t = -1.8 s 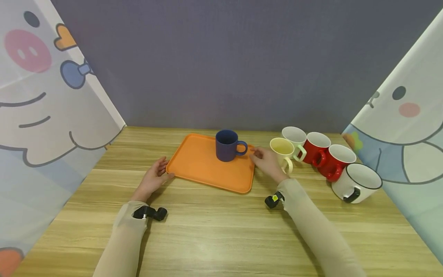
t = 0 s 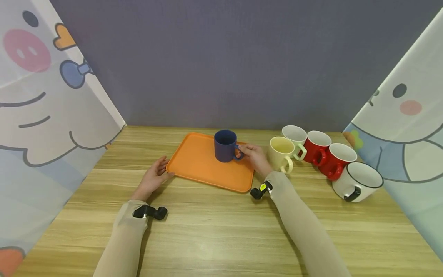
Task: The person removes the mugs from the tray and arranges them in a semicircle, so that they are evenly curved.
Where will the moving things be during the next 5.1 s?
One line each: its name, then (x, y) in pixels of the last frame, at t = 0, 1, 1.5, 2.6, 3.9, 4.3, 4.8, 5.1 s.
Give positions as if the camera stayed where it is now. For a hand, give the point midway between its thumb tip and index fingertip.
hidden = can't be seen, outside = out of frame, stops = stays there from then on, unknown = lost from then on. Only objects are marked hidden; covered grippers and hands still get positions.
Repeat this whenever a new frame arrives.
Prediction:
dark blue mug: (226, 146) (225, 148) (224, 150) (233, 154) (260, 176) (271, 183) (287, 188) (299, 188)
right hand: (238, 149) (232, 155) (232, 156) (246, 163) (279, 190) (292, 199) (310, 207) (323, 208)

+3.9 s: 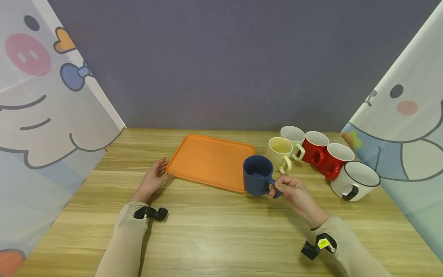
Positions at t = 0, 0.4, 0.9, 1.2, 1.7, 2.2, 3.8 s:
dark blue mug: (258, 175) (270, 183) (285, 187) (297, 187) (315, 188) (325, 189) hidden
right hand: (277, 190) (291, 199) (308, 206) (321, 207) (339, 208) (347, 207) unknown

